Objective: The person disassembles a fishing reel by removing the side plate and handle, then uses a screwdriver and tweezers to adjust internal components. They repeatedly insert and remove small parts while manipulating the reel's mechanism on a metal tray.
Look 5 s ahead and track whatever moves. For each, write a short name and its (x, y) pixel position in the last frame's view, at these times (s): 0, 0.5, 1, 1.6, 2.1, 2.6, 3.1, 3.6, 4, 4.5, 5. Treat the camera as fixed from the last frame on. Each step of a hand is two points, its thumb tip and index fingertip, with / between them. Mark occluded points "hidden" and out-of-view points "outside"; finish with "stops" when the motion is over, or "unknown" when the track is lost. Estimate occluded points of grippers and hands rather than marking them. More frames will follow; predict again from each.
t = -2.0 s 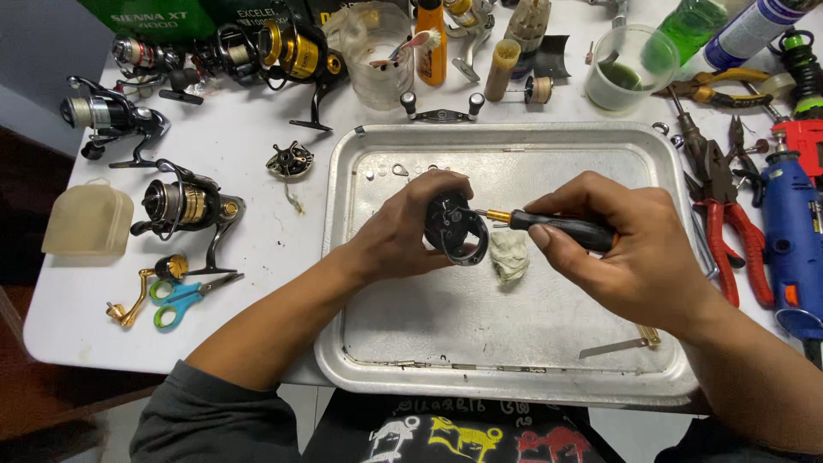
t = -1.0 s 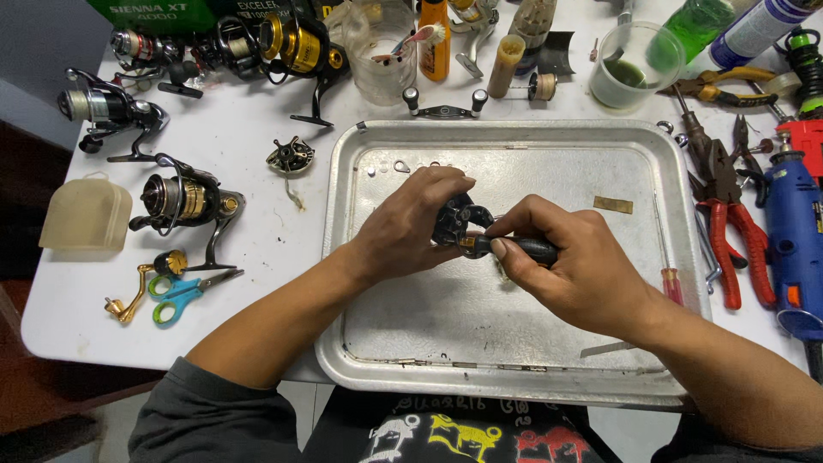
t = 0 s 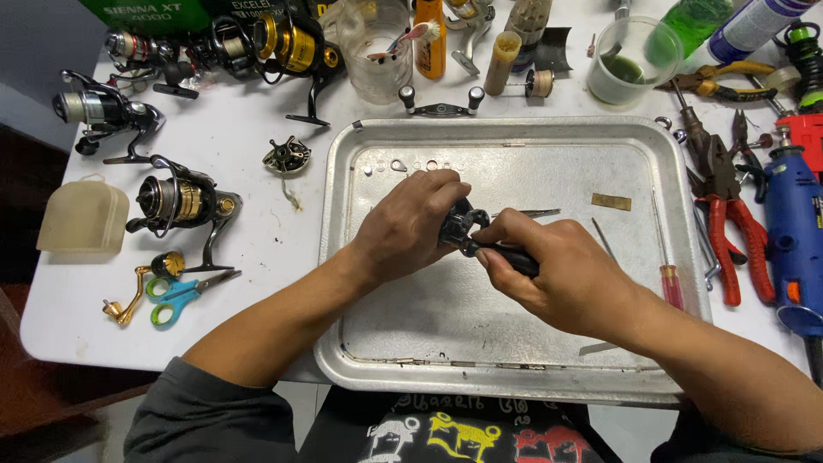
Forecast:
black baitcasting reel with cream side plate: (460, 226) (459, 227) (459, 225) (461, 229) (437, 185) (441, 193) (443, 199) (434, 218) (424, 222) (396, 189) (417, 193)
black and orange screwdriver: (502, 253) (506, 246) (503, 252) (509, 264) (594, 160) (582, 180) (574, 185) stops
long screwdriver with translucent red handle: (667, 265) (667, 265) (667, 265) (667, 265) (667, 265) (667, 265) (665, 272) (650, 267) (663, 251) hidden hidden
left hand: (473, 224)/(464, 189) (470, 219)/(458, 191) (469, 212)/(455, 189) (467, 217)/(458, 196) (450, 207)/(428, 148) (453, 205)/(434, 147) (459, 216)/(434, 159) (463, 223)/(429, 171) (453, 225)/(414, 180) (420, 211)/(376, 151) (443, 206)/(405, 155)
right hand: (484, 261)/(482, 244) (485, 242)/(487, 247) (479, 255)/(481, 249) (482, 266)/(476, 254) (600, 164)/(576, 129) (591, 196)/(598, 167) (664, 278)/(700, 285) (669, 272)/(701, 278) (720, 267)/(732, 242) (564, 239)/(559, 220) (523, 235)/(528, 222)

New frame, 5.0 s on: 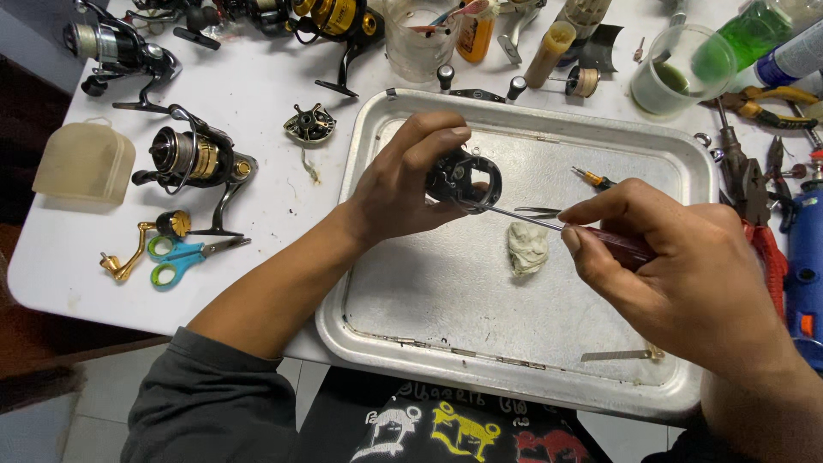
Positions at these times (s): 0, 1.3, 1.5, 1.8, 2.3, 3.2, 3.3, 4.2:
black baitcasting reel with cream side plate: (462, 180) (467, 194) (469, 197) (472, 201) (469, 191) (473, 207) stops
left hand: (484, 197)/(460, 138) (491, 212)/(473, 156) (489, 211)/(477, 161) (491, 212)/(479, 164) (491, 225)/(474, 160) (497, 245)/(473, 173) (496, 247)/(470, 172) (491, 254)/(466, 175)
right hand: (571, 237)/(576, 225) (555, 258)/(565, 244) (557, 261)/(568, 251) (553, 262)/(563, 248) (552, 261)/(527, 226) (555, 269)/(541, 240) (563, 252)/(545, 225) (593, 257)/(545, 242)

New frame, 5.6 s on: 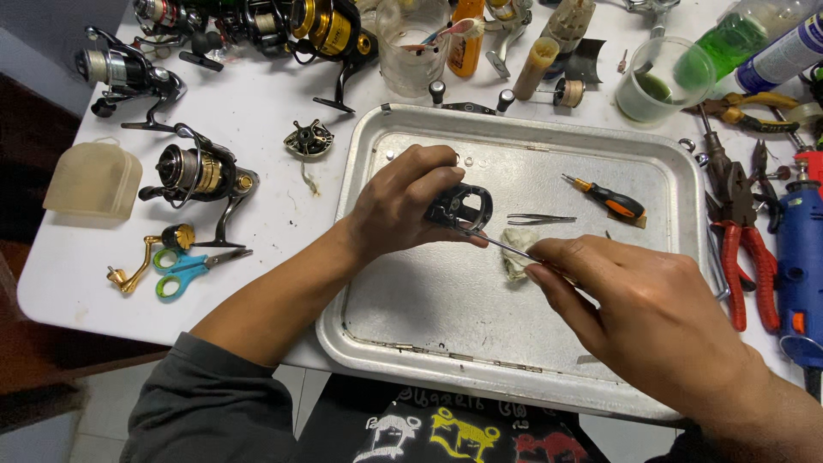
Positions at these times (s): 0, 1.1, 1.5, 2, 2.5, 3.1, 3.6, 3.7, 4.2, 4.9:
black baitcasting reel with cream side plate: (459, 208) (457, 226) (453, 220) stops
long screwdriver with translucent red handle: (538, 261) (525, 272) (529, 275) (526, 277) (529, 275) (532, 272) (534, 285) (533, 275) (544, 260) (543, 254)
left hand: (482, 248)/(455, 173) (481, 258)/(465, 190) (478, 247)/(460, 184) (474, 255)/(461, 186) (473, 254)/(461, 188) (472, 257)/(458, 186) (472, 256)/(456, 184) (475, 272)/(455, 183) (484, 263)/(454, 184) (482, 259)/(452, 179)
right hand: (537, 278)/(535, 257) (540, 288)/(515, 265) (535, 289)/(525, 263) (533, 291)/(514, 275) (529, 290)/(511, 243) (514, 291)/(511, 258) (546, 290)/(516, 284) (524, 295)/(522, 265) (544, 273)/(545, 256) (549, 272)/(542, 254)

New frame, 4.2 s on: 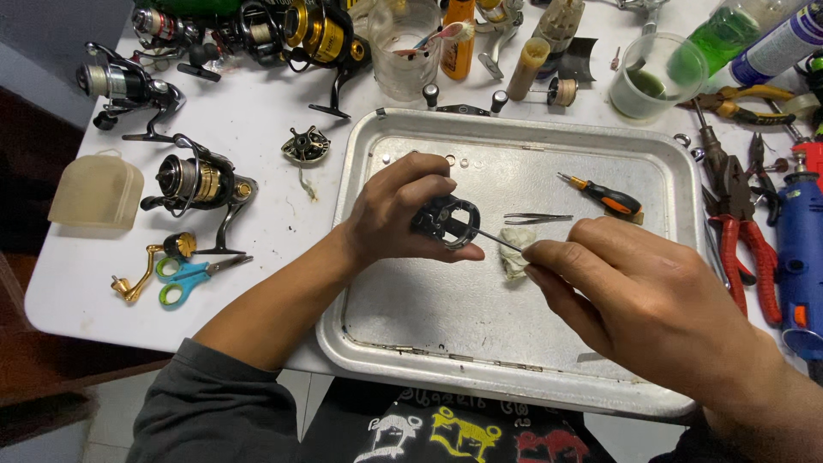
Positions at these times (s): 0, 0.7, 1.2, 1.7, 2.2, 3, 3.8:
right hand: (535, 271)/(536, 255) (540, 271)/(533, 253) (542, 272)/(535, 252) (543, 271)/(533, 253) (528, 281)/(531, 258) (530, 264)/(529, 250) (516, 278)/(509, 251)

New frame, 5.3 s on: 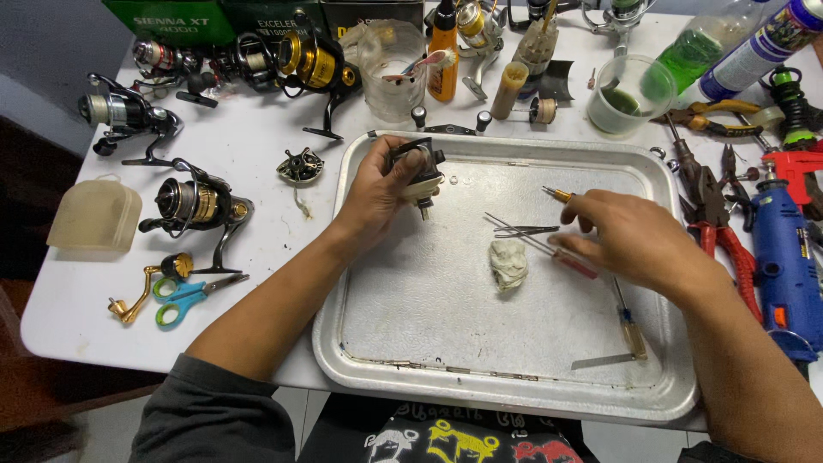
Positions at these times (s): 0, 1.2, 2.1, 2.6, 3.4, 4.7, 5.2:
black baitcasting reel with cream side plate: (417, 172) (425, 188) (445, 200) (433, 195) (440, 203) stops
black and orange screwdriver: (574, 201) (516, 218) (503, 221) (504, 226) (509, 231) (511, 233) (513, 223)
left hand: (415, 155)/(412, 150) (415, 147)/(429, 130) (461, 235)/(464, 163) (456, 223)/(452, 166) (459, 231)/(454, 176) stops
right hand: (559, 243)/(565, 225) (515, 239)/(509, 207) (479, 226)/(481, 192) (496, 229)/(488, 212) (501, 238)/(498, 221) (558, 209)/(536, 200) (536, 221)/(534, 196)

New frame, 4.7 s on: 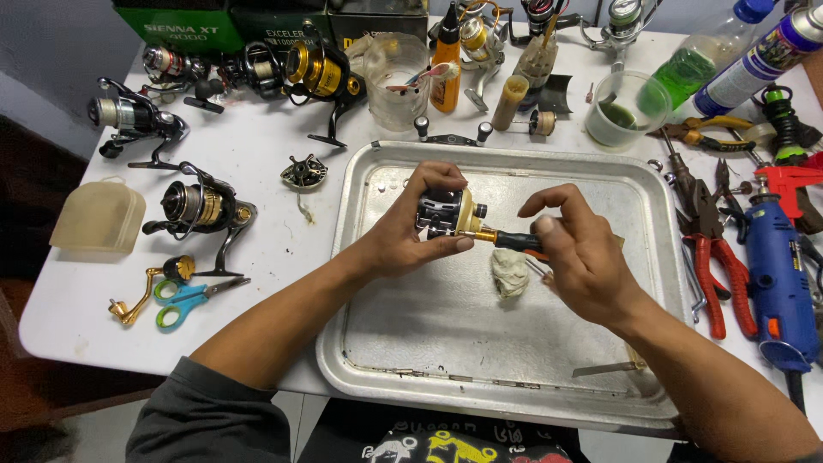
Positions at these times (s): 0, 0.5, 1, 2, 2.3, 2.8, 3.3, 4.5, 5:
black and orange screwdriver: (509, 240) (511, 231) (517, 229) (510, 233) (503, 233) (507, 250) (506, 259) (503, 257) (495, 257)
left hand: (467, 242)/(459, 184) (464, 236)/(456, 180) (467, 242)/(459, 183) (464, 238)/(456, 181) (463, 238)/(455, 182) (458, 249)/(461, 190) (454, 260)/(465, 201) (458, 252)/(459, 194) (458, 254)/(461, 198)
right hand: (555, 218)/(534, 209) (533, 229)/(532, 205) (528, 225)/(533, 199) (515, 229)/(499, 226) (511, 237)/(499, 223) (499, 257)/(493, 236) (509, 263)/(504, 251) (501, 264)/(502, 253) (498, 265)/(497, 257)

